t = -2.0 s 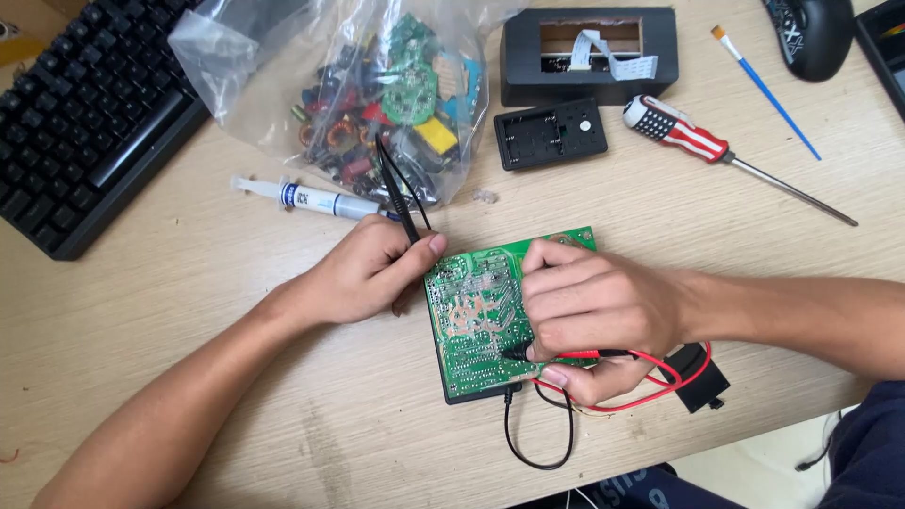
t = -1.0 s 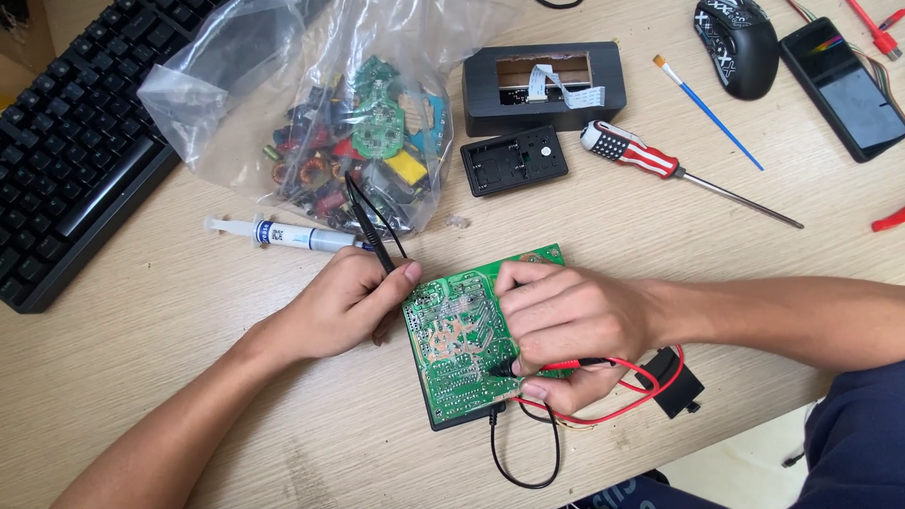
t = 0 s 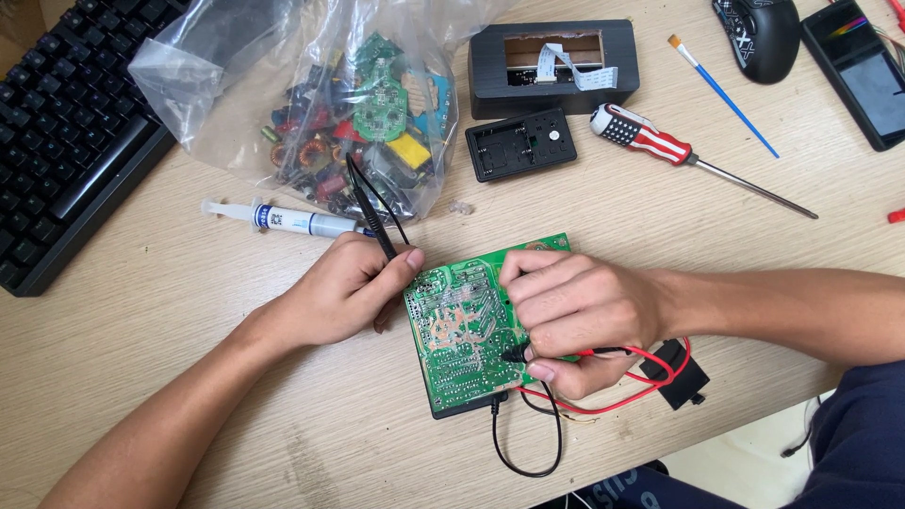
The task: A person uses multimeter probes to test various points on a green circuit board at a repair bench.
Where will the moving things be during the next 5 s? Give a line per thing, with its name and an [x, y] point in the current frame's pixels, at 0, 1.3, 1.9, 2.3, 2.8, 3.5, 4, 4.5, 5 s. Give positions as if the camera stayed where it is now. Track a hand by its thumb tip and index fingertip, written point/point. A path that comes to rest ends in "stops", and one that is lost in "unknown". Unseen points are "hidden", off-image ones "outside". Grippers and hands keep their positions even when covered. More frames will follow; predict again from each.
green circuit board: [493, 322] [497, 320] [494, 324] [494, 324] [496, 322] [499, 318] [501, 300] [502, 289] [502, 287]
red multimeter probe: [561, 353] [559, 317] [549, 328] [552, 328] [552, 324] [554, 311] [553, 268] [572, 224] [581, 195]
black multimeter probe: [373, 221] [372, 217] [377, 215] [377, 214] [377, 214] [376, 214] [356, 210] stops
left hand: [423, 257]/[387, 323] [419, 255]/[385, 322] [421, 254]/[389, 322] [420, 254]/[389, 320] [422, 253]/[388, 319] [424, 257]/[385, 319] [413, 242]/[394, 309] stops
right hand: [526, 363]/[562, 351] [496, 328]/[548, 333] [485, 359]/[490, 352] [490, 335]/[498, 342] [491, 319]/[507, 332] [489, 301]/[518, 310] [492, 264]/[514, 273] [514, 215]/[540, 237] [524, 188]/[544, 213]

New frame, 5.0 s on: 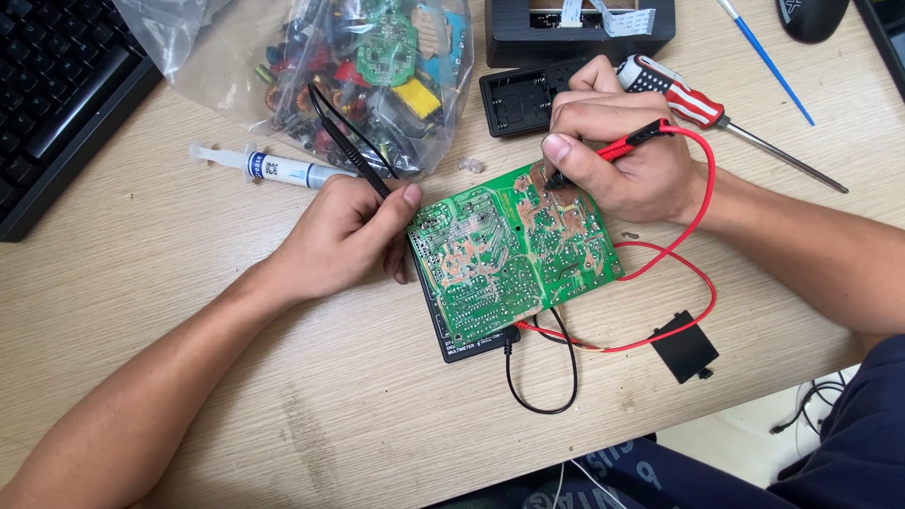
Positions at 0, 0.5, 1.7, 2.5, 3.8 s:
red multimeter probe: [608, 153] [616, 134] [620, 130] [616, 148] [598, 160]
right hand: [547, 142]/[565, 172] [557, 118]/[566, 156] [555, 117]/[570, 159] [551, 142]/[589, 170] [536, 153]/[541, 164]

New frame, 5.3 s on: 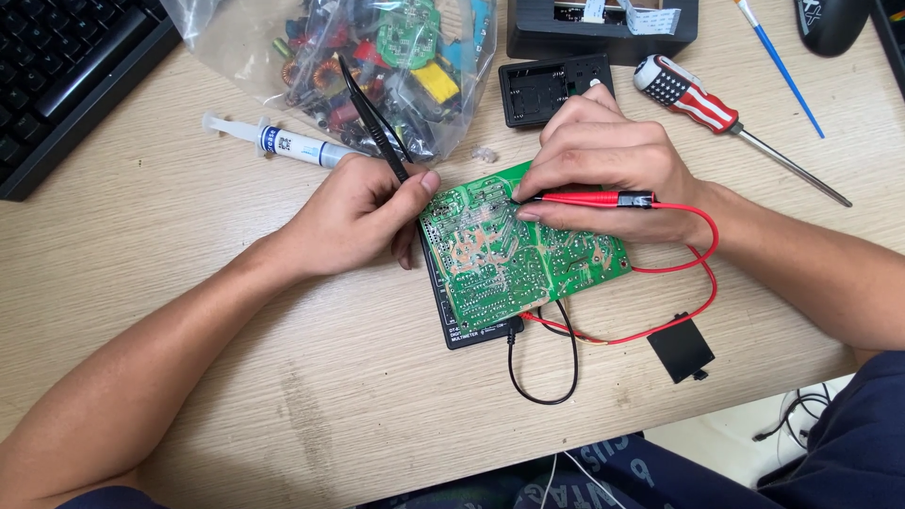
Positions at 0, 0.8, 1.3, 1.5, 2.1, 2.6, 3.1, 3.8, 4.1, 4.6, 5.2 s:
red multimeter probe: [587, 199] [584, 199] [581, 209] [585, 212] [588, 213] [588, 216] [592, 217] [592, 213] [592, 210] [596, 212] [588, 213]
right hand: [521, 217]/[519, 197] [517, 210]/[520, 192] [515, 223]/[517, 201] [516, 227]/[519, 208] [521, 219]/[524, 211] [520, 222]/[525, 211] [528, 216]/[527, 214] [528, 208]/[534, 211] [530, 204]/[530, 206] [531, 205]/[526, 219] [523, 206]/[516, 216]

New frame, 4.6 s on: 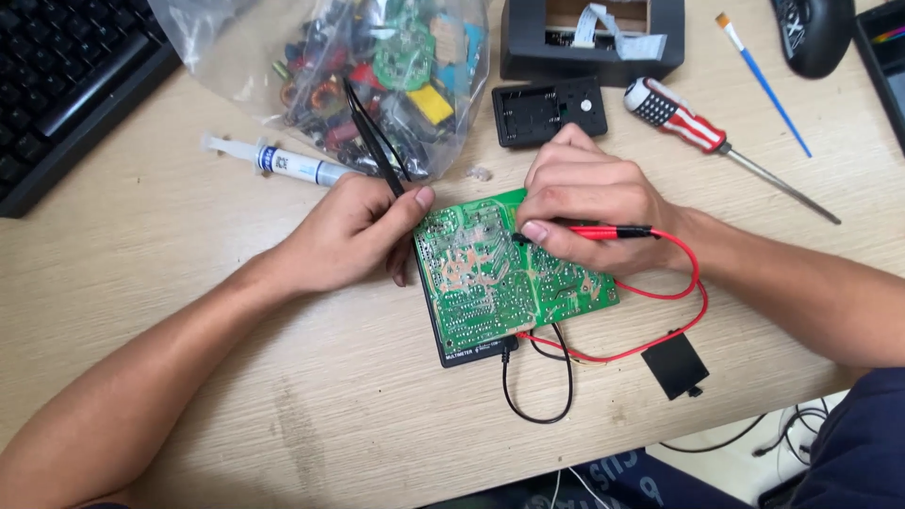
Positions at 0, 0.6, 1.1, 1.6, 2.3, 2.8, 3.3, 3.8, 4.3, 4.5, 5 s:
red multimeter probe: [585, 233] [577, 234] [586, 235] [577, 237] [585, 235] [579, 234] [582, 235] [587, 232] [603, 222] [609, 221] [648, 174]
right hand: [521, 226]/[517, 239] [514, 227]/[507, 237] [520, 227]/[514, 240] [512, 231]/[506, 240] [516, 232]/[511, 243] [514, 227]/[508, 240] [520, 224]/[513, 238] [530, 213]/[513, 228] [546, 194]/[528, 215] [555, 192]/[540, 220] [593, 161]/[587, 187]

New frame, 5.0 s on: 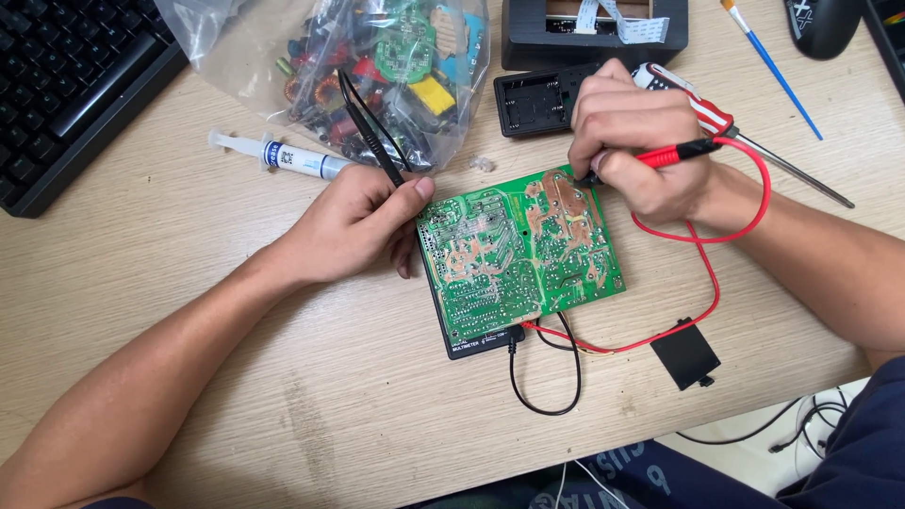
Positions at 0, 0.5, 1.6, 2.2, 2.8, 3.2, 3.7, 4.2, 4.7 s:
red multimeter probe: [651, 160] [645, 177] [644, 173] [644, 178] [643, 177] [637, 180] [616, 182] [566, 188] [549, 183]
right hand: [594, 149]/[590, 175] [587, 162]/[582, 196] [578, 160]/[584, 198] [576, 175]/[582, 210] [576, 172]/[580, 210] [572, 175]/[575, 210] [552, 170]/[537, 176] [531, 199]/[526, 181] [522, 197]/[511, 189]

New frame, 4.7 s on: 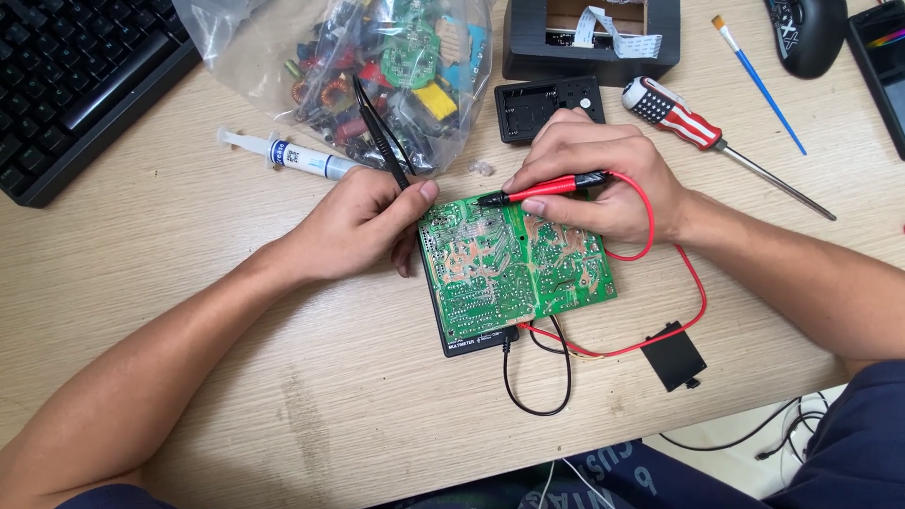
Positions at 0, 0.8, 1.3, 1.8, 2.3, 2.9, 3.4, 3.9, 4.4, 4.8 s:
red multimeter probe: [546, 188] [544, 191] [541, 198] [544, 201] [541, 212] [540, 226] [538, 247] [539, 247] [547, 248] [554, 234]
right hand: [520, 201]/[509, 193] [520, 203]/[510, 189] [519, 210]/[507, 197] [520, 217]/[509, 205] [519, 227]/[507, 215] [522, 237]/[507, 226] [518, 258]/[501, 251] [520, 258]/[505, 252] [524, 259]/[510, 259] [525, 241]/[515, 250]

